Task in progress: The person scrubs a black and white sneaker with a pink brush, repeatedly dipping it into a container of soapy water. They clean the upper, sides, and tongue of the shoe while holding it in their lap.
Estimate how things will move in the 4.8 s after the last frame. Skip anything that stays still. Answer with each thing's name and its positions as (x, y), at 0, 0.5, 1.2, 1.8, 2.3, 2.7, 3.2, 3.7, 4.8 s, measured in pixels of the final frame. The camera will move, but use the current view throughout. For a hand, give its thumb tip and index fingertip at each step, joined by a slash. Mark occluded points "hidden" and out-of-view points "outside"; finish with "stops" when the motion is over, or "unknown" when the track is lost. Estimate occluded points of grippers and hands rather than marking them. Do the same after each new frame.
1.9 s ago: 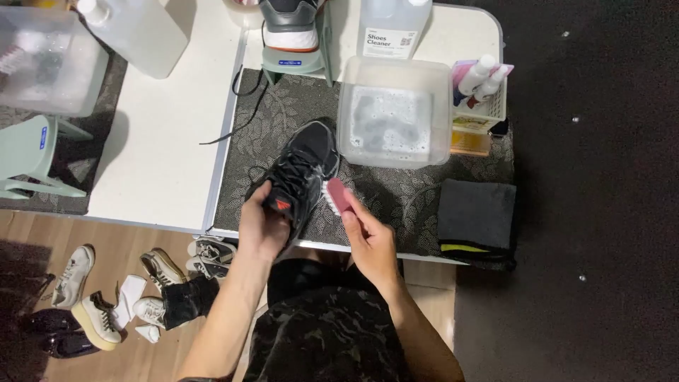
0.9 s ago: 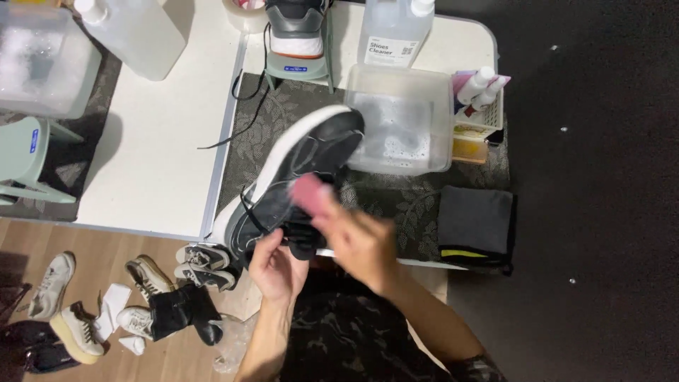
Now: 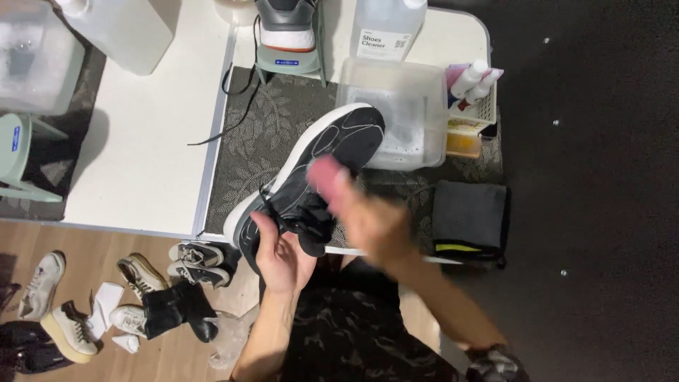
black and white sneaker: (303, 183) (305, 187) (308, 183) (308, 185) (296, 191) (283, 202) (281, 213) (279, 214) (308, 200)
pink brush: (330, 180) (327, 183) (346, 167) (337, 172) (332, 175) (353, 144) (353, 142) (355, 145) (322, 200)
left hand: (253, 211)/(293, 180) (253, 214)/(301, 185) (250, 215)/(294, 184) (265, 219)/(298, 187) (282, 228)/(316, 201) (310, 245)/(305, 220) (325, 235)/(313, 212) (318, 239)/(313, 221) (274, 242)/(277, 213)
right hand: (341, 197)/(338, 177) (342, 199)/(338, 190) (351, 182)/(354, 168) (343, 191)/(343, 172) (337, 188)/(331, 171) (332, 219)/(331, 201) (321, 250)/(309, 235) (321, 237)/(310, 213) (343, 182)/(341, 213)

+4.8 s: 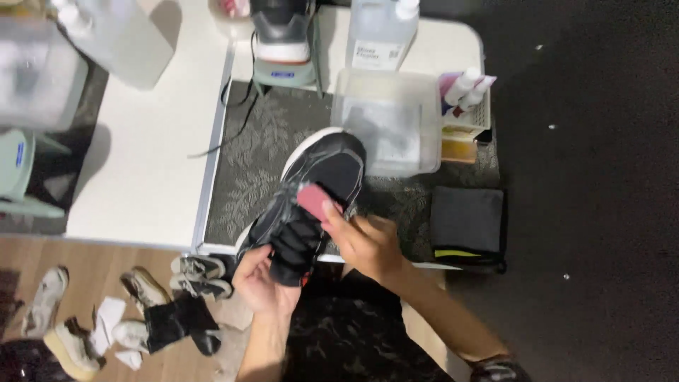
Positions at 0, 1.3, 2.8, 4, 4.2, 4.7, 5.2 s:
black and white sneaker: (304, 204) (276, 194) (275, 197) (313, 188) (331, 183) (340, 180) (319, 187)
pink brush: (317, 203) (375, 128) hidden (392, 110) (402, 107) (363, 115) (346, 164)
left hand: (270, 246)/(273, 217) (235, 198)/(247, 189) (306, 267)/(242, 254) (290, 188)/(249, 135) (312, 171)/(294, 115) (328, 198)/(308, 109) (286, 170)/(311, 109)
right hand: (338, 184)/(337, 216) (384, 125)/(389, 126) (442, 132)/(419, 114) (408, 136)/(401, 124) (423, 125)/(416, 111) (366, 115)/(390, 112) (347, 163)/(376, 155)

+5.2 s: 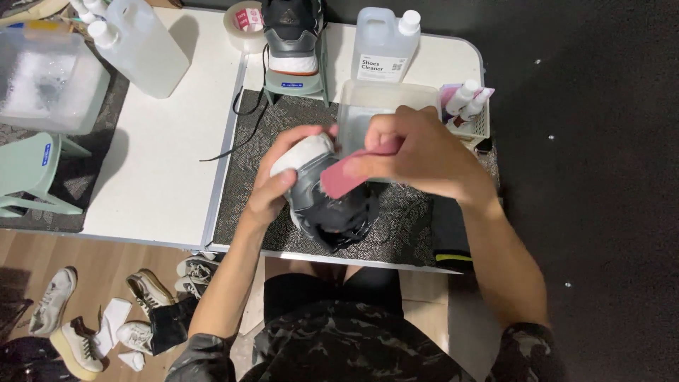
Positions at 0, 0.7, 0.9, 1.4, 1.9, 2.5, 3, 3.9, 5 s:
black and white sneaker: (325, 193) (327, 197) (327, 193) (322, 194) (317, 194) (323, 195) (329, 197) (320, 180) (320, 179)
pink brush: (350, 173) (344, 192) (357, 182) (341, 196) (344, 196) (366, 202) (351, 173) (323, 194) (331, 207)
left hand: (295, 177)/(318, 123) (305, 168)/(331, 127) (304, 161)/(331, 129) (302, 163)/(328, 130) (296, 161)/(324, 130) (305, 160)/(331, 129) (306, 162)/(332, 137) (314, 138)/(332, 122) (307, 140)/(326, 123)
right hand: (351, 172)/(378, 165) (346, 194)/(377, 189) (359, 183)/(384, 185) (327, 209)/(364, 204) (344, 199)/(389, 205) (363, 197)/(401, 207) (341, 177)/(407, 169) (311, 195)/(369, 176) (319, 205)/(377, 211)

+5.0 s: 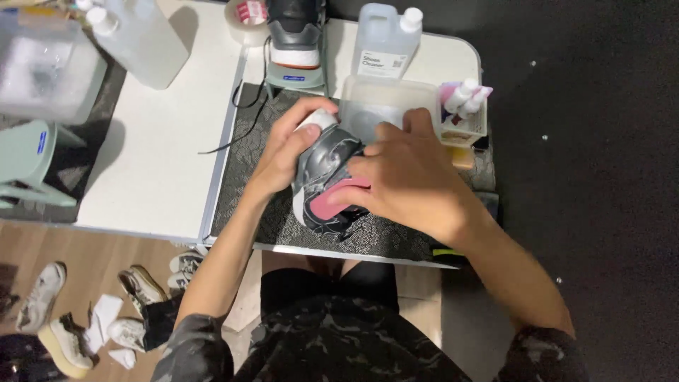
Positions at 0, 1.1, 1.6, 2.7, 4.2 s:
black and white sneaker: (325, 170) (322, 174) (322, 185) (319, 191) (299, 195)
pink brush: (336, 197) (333, 204) (333, 190) (338, 170) (314, 204)
left hand: (313, 130)/(332, 114) (300, 137)/(321, 119) (299, 153)/(329, 130) (301, 147)/(336, 138) (274, 151)/(323, 149)
right hand: (324, 195)/(381, 202) (323, 209)/(382, 198) (329, 169)/(381, 197) (354, 152)/(368, 164) (340, 170)/(345, 206)

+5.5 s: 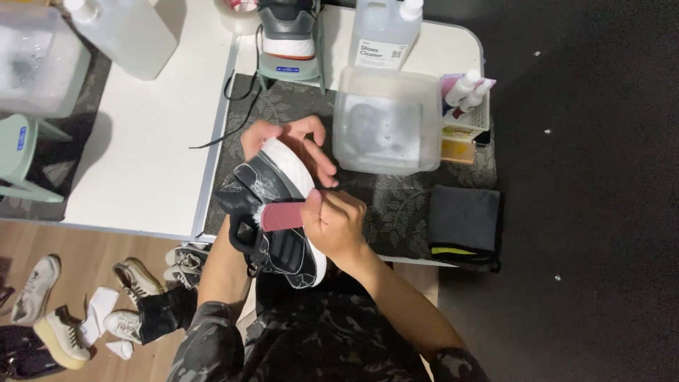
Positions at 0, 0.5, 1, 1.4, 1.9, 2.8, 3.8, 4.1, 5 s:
black and white sneaker: (273, 210) (260, 209) (288, 214) (275, 219) (258, 245) (271, 185) (262, 180) stops
pink brush: (284, 216) (289, 220) (320, 207) (301, 204) (306, 228) (291, 182) (294, 173) (300, 167) (387, 123)
left hand: (276, 129)/(320, 142) (218, 131)/(288, 163) (243, 147)/(276, 148) (243, 227)/(224, 169) (237, 270)/(192, 209) (271, 229)/(210, 216) (262, 228)/(201, 209) (259, 225)/(198, 211) (262, 221)/(198, 211)
right hand: (317, 190)/(318, 219) (325, 193)/(321, 225) (346, 196)/(347, 232) (317, 194)/(331, 216) (314, 240)/(312, 218) (289, 210)/(277, 188) (305, 184)/(298, 160) (289, 196)/(283, 166) (389, 129)/(388, 131)

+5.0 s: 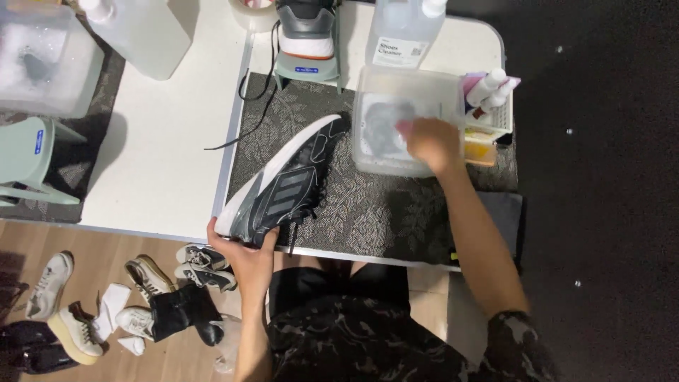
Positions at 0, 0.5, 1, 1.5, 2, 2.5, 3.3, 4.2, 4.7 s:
pink brush: (405, 128) (403, 134) (422, 115) (412, 112) (406, 118) (315, 177) (289, 213) (296, 184) (306, 177)
left hand: (277, 227)/(213, 215) (277, 231)/(206, 217) (279, 231)/(208, 216) (278, 232)/(209, 216) (273, 230)/(210, 216) (268, 234)/(215, 213) (263, 234)/(212, 213) (276, 234)/(222, 211) (282, 235)/(226, 214)
right hand: (408, 135)/(406, 136) (401, 143)/(409, 134) (428, 129)/(419, 144) (423, 122)/(419, 123) (414, 131)/(415, 129) (310, 204)/(306, 188) (309, 218)/(300, 201) (306, 203)/(298, 186) (313, 201)/(308, 183)

